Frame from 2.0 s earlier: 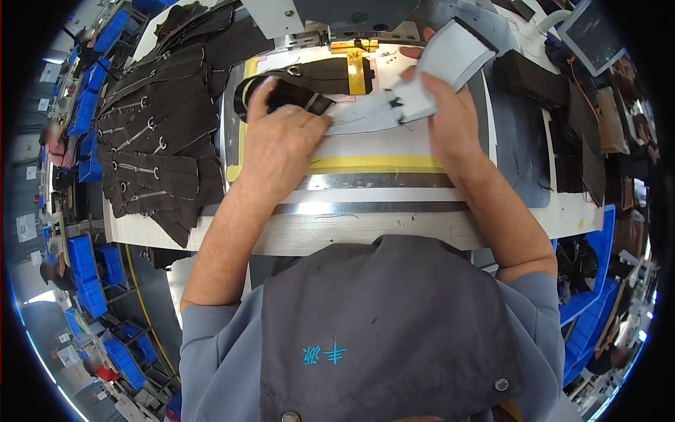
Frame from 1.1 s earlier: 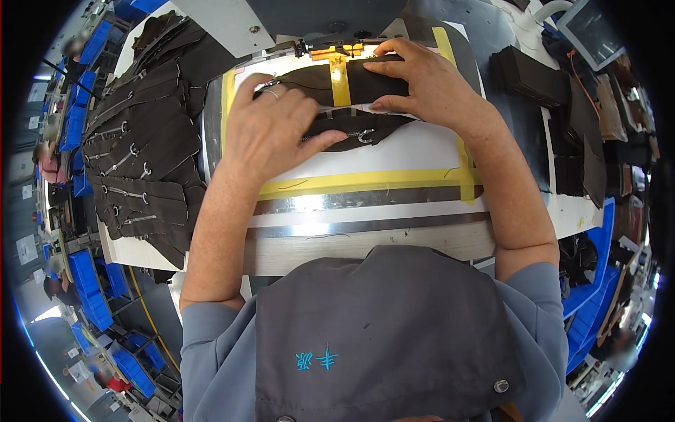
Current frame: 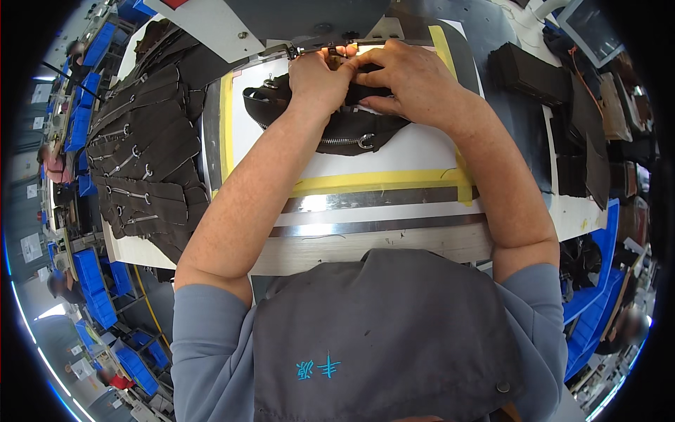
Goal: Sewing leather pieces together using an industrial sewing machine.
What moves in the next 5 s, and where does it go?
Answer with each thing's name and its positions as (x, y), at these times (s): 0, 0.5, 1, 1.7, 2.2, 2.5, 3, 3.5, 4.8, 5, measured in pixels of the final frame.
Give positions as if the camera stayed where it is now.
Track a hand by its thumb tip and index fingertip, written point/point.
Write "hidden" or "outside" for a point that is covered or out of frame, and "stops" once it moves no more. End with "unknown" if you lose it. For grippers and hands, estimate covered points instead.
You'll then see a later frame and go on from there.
dark zipper strip with leather panel, forming a loop: (344, 129) (339, 125) (352, 130) (341, 129) (346, 132) (345, 132) (353, 131) (354, 129) (344, 92) (302, 94)
left hand: (352, 64)/(345, 57) (324, 72)/(317, 74) (331, 94)/(333, 75) (313, 113)/(330, 104) (319, 120)/(336, 99) (318, 120)/(336, 99) (328, 119)/(345, 98) (328, 117)/(345, 93) (306, 105)/(309, 84) (263, 114)/(268, 97)
right hand: (366, 102)/(359, 80) (363, 101)/(356, 79) (367, 102)/(357, 77) (363, 99)/(357, 79) (365, 100)/(358, 80) (363, 99)/(356, 79) (371, 97)/(366, 78) (370, 92)/(363, 75) (357, 68)/(346, 49) (333, 74)/(327, 56)

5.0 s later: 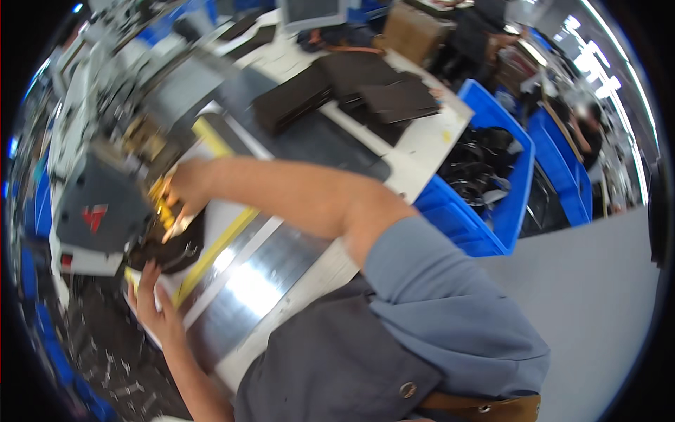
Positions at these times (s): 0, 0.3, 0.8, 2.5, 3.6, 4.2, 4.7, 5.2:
dark zipper strip with leather panel, forming a loop: (175, 249) (184, 261) (206, 288) (496, 133) hidden hidden hidden hidden
dark zipper strip with ring pulls: hidden hidden hidden hidden hidden hidden (120, 373) (151, 325)
left hand: (158, 281)/(155, 267) (145, 274)/(134, 259) (168, 297)/(163, 287) (206, 281)/(199, 268) (157, 366)/(136, 353) (154, 377)/(138, 364) (107, 364)/(103, 361) (182, 261)/(176, 263)
right hand: (186, 219)/(176, 207) (204, 231)/(187, 219) (205, 227)/(191, 218) (532, 143)/(537, 151) (259, 266)/(246, 278) (249, 276)/(241, 282) (239, 282)/(232, 285) (196, 263)/(212, 260)

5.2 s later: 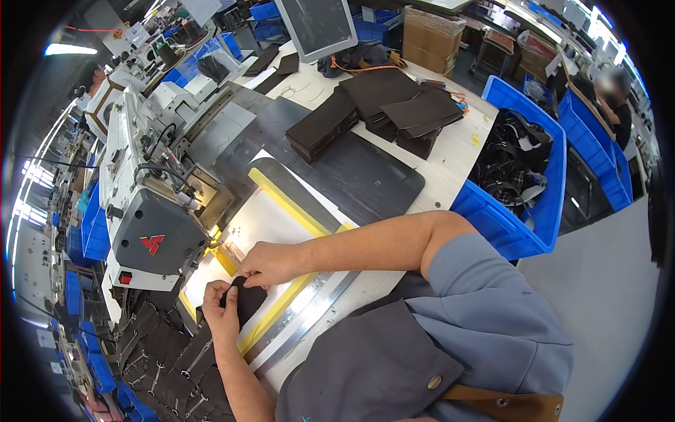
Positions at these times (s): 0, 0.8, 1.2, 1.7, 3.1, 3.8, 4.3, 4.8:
dark zipper strip with ring pulls: (204, 344) (188, 348) (186, 345) (185, 336) (181, 328) stops
left hand: (233, 288)/(227, 290) (240, 284)/(222, 285) (237, 280)/(220, 284) (241, 275)/(223, 264) (241, 269)/(223, 257) (241, 272)/(223, 259) (232, 280)/(229, 267) (230, 281)/(226, 271)
right hand: (246, 288)/(261, 285) (259, 268)/(251, 269) (249, 252)/(234, 245) (252, 254)/(237, 247) (245, 253)/(241, 245) (253, 251)/(242, 252) stops

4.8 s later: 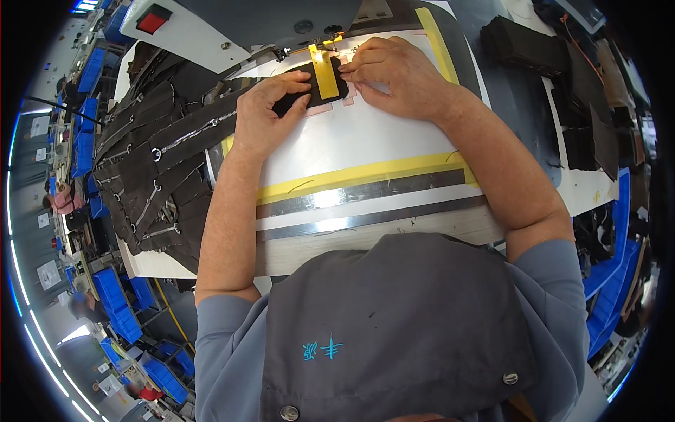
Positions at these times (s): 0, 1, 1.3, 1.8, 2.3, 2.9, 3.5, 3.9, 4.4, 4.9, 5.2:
dark zipper strip with ring pulls: (194, 133) (207, 129) (207, 127) (195, 135) (205, 128) (203, 130) (202, 128) stops
dark rectangular leather piece: (526, 41) (526, 41) (526, 41) (526, 41) (526, 41) (511, 42) (514, 38) (518, 40) (401, 76) (377, 75) (374, 68)
left hand: (302, 100)/(306, 86) (338, 68)/(306, 56) (320, 63)/(313, 67) (291, 75)/(286, 74) (322, 99)/(316, 66) (326, 105)/(318, 71) (329, 101)/(319, 69) (337, 102)/(326, 73) (350, 90)/(363, 90) (332, 92)/(323, 66) (335, 102)/(328, 69)
right hand: (363, 85)/(347, 76) (358, 70)/(359, 66) (360, 72)/(360, 70) (381, 72)/(381, 70) (496, 35)/(511, 32) (500, 41)/(513, 41) (505, 45)/(515, 43) (530, 41)/(534, 45) (385, 139)/(365, 106) (394, 87)/(365, 75) (382, 77)/(352, 71)

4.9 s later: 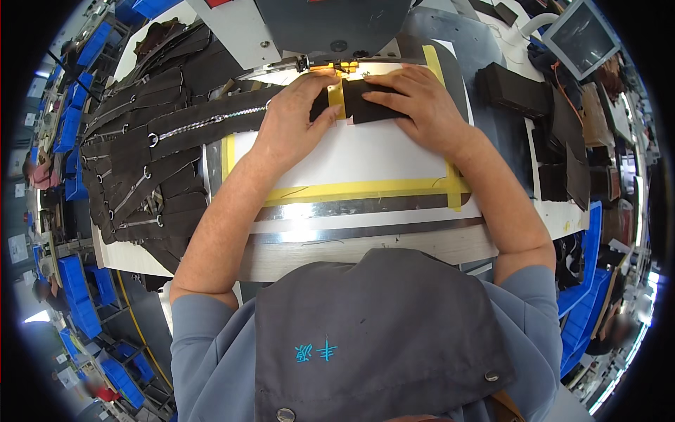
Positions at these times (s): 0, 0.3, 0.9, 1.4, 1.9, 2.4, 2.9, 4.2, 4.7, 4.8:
dark zipper strip with ring pulls: (209, 120) (208, 119) (209, 120) (208, 120) (214, 115) (215, 116) (211, 107) (194, 118) (184, 186) (181, 209)
dark rectangular leather piece: (382, 99) (378, 92) (378, 96) (376, 96) (386, 94) (381, 92) (385, 75) (384, 83) (365, 150) (265, 54)
left hand: (336, 109)/(331, 83) (336, 119)/(334, 86) (340, 129)/(343, 103) (338, 132)/(343, 103) (341, 131)/(348, 101) (328, 130)/(337, 98) (329, 111)/(330, 78) (315, 89)/(287, 66) (257, 182)/(255, 143) (163, 146)/(168, 109)
right hand: (392, 112)/(369, 98) (382, 102)/(357, 92) (379, 100)/(355, 91) (375, 98)/(353, 90) (380, 96)/(360, 91) (362, 96)/(344, 94) (377, 77)/(356, 74) (393, 92)/(380, 64) (390, 160)/(391, 140) (368, 200)/(369, 176)

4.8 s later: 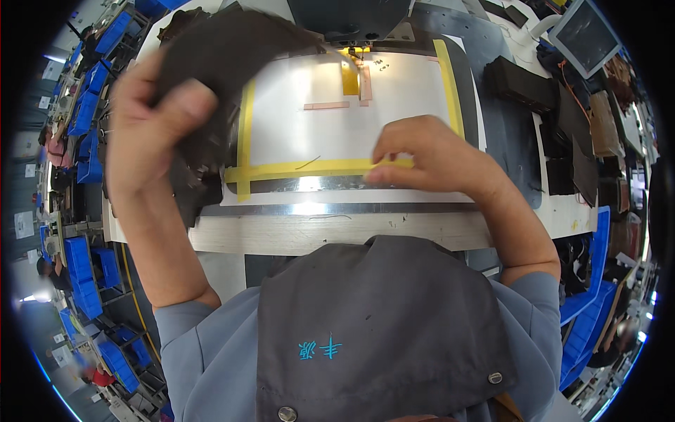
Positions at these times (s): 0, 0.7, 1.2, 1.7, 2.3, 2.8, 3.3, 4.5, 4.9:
dark zipper strip with ring pulls: (195, 158) (225, 127) (222, 114) (222, 105) (226, 94) stops
dark rectangular leather piece: (285, 37) (129, 108) (123, 113) (127, 113) (131, 105) stops
left hand: (189, 95)/(195, 69) (261, 102)/(254, 96) (320, 90)/(304, 94) (317, 79)/(302, 83) (321, 71)/(303, 74) (325, 72)/(304, 73) (334, 93)/(333, 76) (326, 96)/(334, 83) (325, 94)/(328, 86)
right hand: (377, 177)/(378, 157) (319, 151)/(321, 151) (382, 103)/(374, 91) (391, 86)/(392, 67) (369, 100)/(362, 84) (370, 100)/(364, 86) (362, 97)/(365, 88) (378, 101)/(371, 91) (377, 100)/(371, 91)

